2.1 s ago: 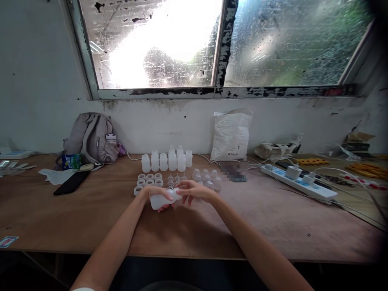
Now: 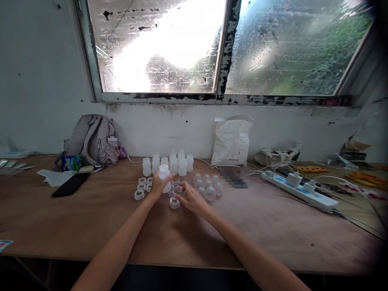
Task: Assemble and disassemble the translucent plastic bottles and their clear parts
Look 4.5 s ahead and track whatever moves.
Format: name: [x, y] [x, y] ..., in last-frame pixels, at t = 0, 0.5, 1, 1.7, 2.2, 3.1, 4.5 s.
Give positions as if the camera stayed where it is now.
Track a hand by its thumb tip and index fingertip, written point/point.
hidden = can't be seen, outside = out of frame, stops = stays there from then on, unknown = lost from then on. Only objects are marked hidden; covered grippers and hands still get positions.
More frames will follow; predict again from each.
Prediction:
translucent plastic bottle: [164, 178] [179, 180] [170, 138] [165, 159] [163, 159] [170, 157] [170, 157]
translucent screw collar ring: [175, 204] [175, 204] [170, 201] [164, 201] [165, 201] [161, 205] [146, 196]
clear bottle nipple: [175, 200] [175, 200] [171, 198] [166, 200] [166, 200] [164, 205] [179, 192]
left hand: [173, 175]/[168, 173] [185, 186]/[181, 174] [173, 199]/[174, 189] [165, 208]/[169, 187] [163, 204]/[167, 193] [165, 213]/[166, 199] [148, 203]/[152, 191]
right hand: [177, 195]/[178, 187] [186, 180]/[185, 177] [175, 138]/[175, 139] [164, 155]/[164, 155] [164, 153]/[165, 155] [164, 206]/[169, 209] [182, 196]/[179, 189]

